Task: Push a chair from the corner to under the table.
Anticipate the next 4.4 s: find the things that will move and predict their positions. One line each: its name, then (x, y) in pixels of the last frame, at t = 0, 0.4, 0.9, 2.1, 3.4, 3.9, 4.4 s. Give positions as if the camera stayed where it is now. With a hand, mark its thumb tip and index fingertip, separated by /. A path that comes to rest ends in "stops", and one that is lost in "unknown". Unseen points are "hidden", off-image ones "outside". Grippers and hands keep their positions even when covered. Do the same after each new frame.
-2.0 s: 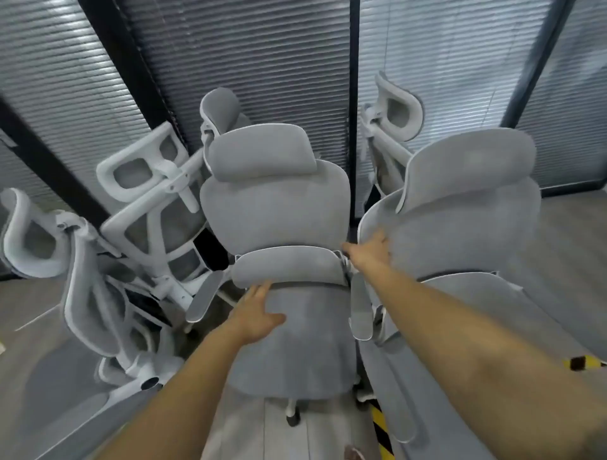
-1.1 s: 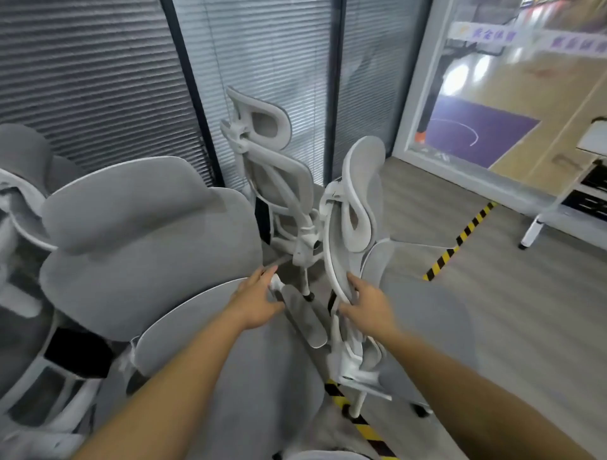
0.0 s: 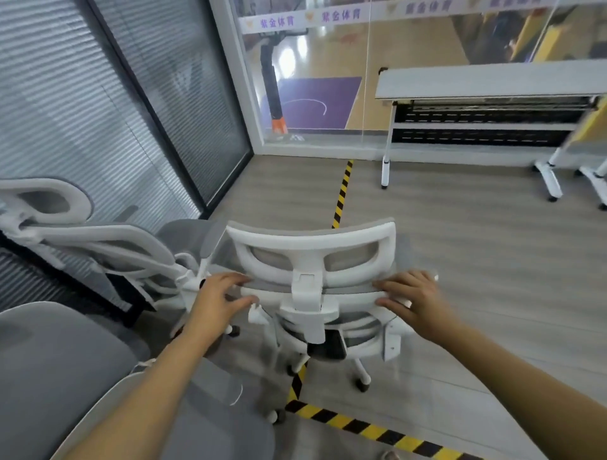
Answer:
gray office chair with white frame: (318, 304) (387, 276) (443, 270) outside outside outside outside
left hand: (258, 298)/(252, 280) (334, 276)/(323, 261) (386, 249)/(379, 236) outside outside outside outside
right hand: (380, 298)/(377, 286) (436, 259)/(443, 244) (504, 286)/(516, 276) outside outside outside outside

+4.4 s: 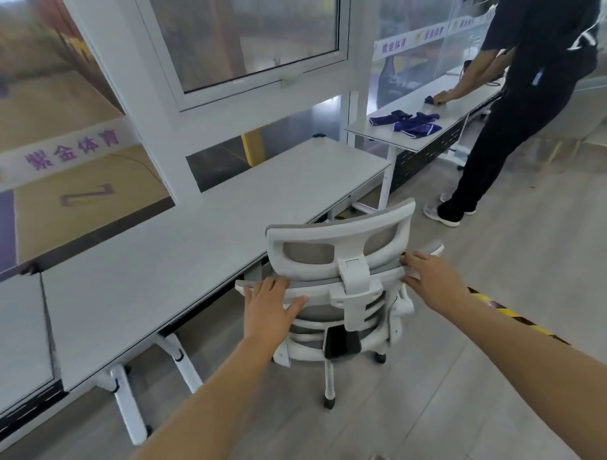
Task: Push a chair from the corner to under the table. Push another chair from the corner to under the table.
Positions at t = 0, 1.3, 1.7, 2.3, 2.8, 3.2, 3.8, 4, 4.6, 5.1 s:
gray office chair with white frame: (340, 299) (428, 263) hidden hidden hidden hidden hidden hidden hidden hidden
left hand: (303, 295)/(288, 285) outside unknown
right hand: (401, 278)/(402, 265) outside unknown

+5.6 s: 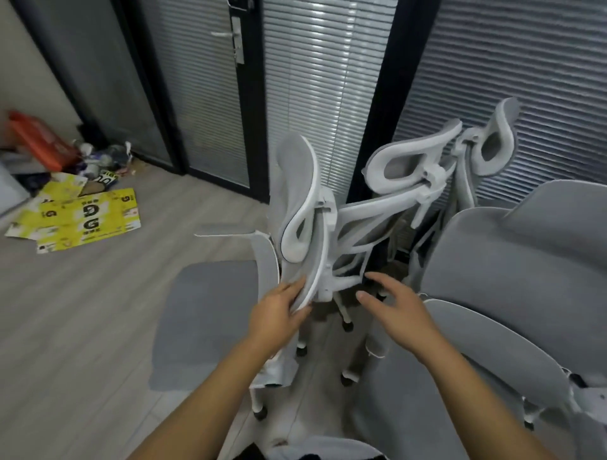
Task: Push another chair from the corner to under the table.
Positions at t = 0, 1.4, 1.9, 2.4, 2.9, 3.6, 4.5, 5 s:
gray office chair with white frame: (266, 289) (224, 307) (211, 321) (157, 401) outside outside hidden hidden
left hand: (310, 306)/(304, 276) (150, 327)/(131, 314) (93, 354)/(77, 334) outside outside unknown
right hand: (359, 291)/(364, 271) (266, 278)/(272, 261) (221, 324)/(239, 306) outside outside unknown

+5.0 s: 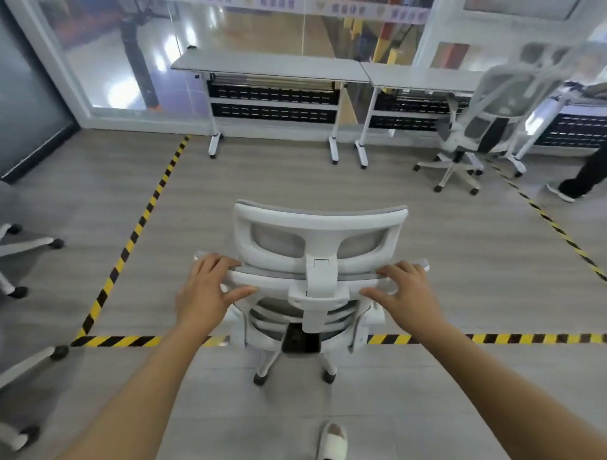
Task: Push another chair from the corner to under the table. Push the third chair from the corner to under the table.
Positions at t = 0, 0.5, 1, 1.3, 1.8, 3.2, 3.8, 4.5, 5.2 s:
gray office chair with white frame: (311, 296) (333, 241) (359, 191) (368, 175) (384, 152) (396, 122) stops
left hand: (254, 286)/(240, 267) (321, 173)/(310, 165) (346, 109)/(336, 110) (356, 94)/(350, 90) (380, 78)/(377, 71) (435, 110)/(453, 111) (448, 177)/(478, 188) (329, 299)/(322, 341) outside
right hand: (363, 289)/(375, 275) (392, 181)/(402, 177) (398, 123)/(407, 122) (404, 98)/(413, 103) (421, 81)/(430, 77) (440, 108)/(451, 120) (441, 174)/(442, 195) (305, 259)/(265, 268) outside

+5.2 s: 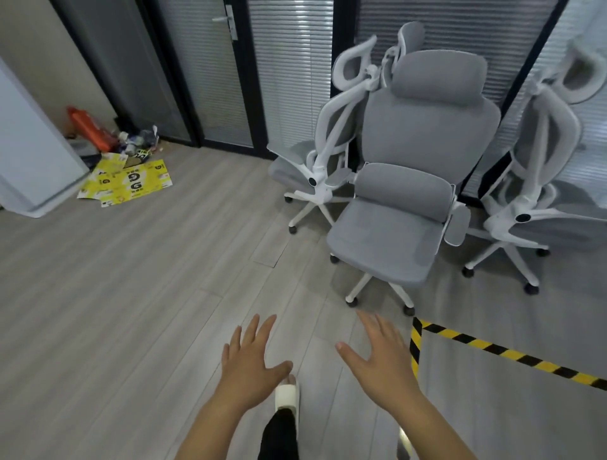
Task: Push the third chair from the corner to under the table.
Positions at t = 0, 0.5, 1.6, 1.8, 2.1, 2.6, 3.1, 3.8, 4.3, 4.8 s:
gray office chair with white frame: (406, 190) (406, 190) (417, 176) (415, 174) (409, 174) (371, 193) (363, 226) (359, 240) (441, 298) outside
left hand: (291, 354)/(269, 309) (330, 191)/(322, 170) (378, 99)/(385, 83) (387, 97)/(392, 83) (379, 93)/(382, 94) (331, 128)/(344, 123) (362, 142)/(381, 134) (371, 168)/(386, 170) (461, 211)/(481, 216) outside
right hand: (340, 339)/(360, 307) (365, 180)/(381, 169) (397, 60)/(411, 57) (395, 63)/(409, 61) (390, 71)/(401, 65) (361, 102)/(364, 90) (309, 164)/(323, 176) (327, 199)/(331, 217) (430, 268)/(441, 300) outside

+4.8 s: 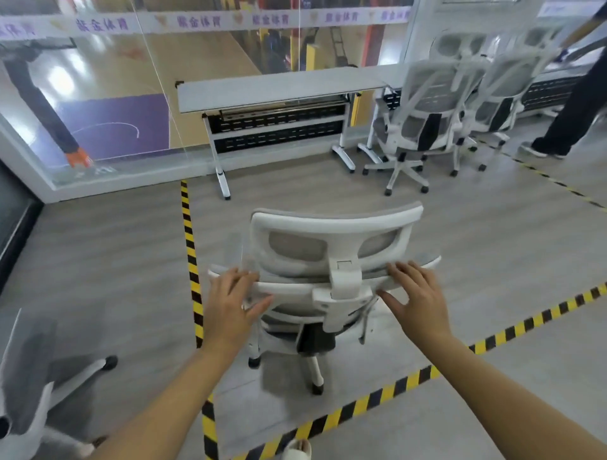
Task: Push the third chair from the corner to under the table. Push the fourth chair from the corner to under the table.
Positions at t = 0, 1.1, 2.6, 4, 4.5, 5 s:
gray office chair with white frame: (324, 299) (342, 109) (351, 67) hidden hidden hidden
gray office chair with white frame: (28, 398) (28, 398) (28, 398) (28, 398) outside outside
left hand: (271, 295)/(257, 279) (312, 115)/(305, 108) (333, 104)/(308, 103) outside outside outside
right hand: (382, 293)/(392, 269) (365, 110)/(366, 100) (330, 101)/(320, 98) outside outside outside

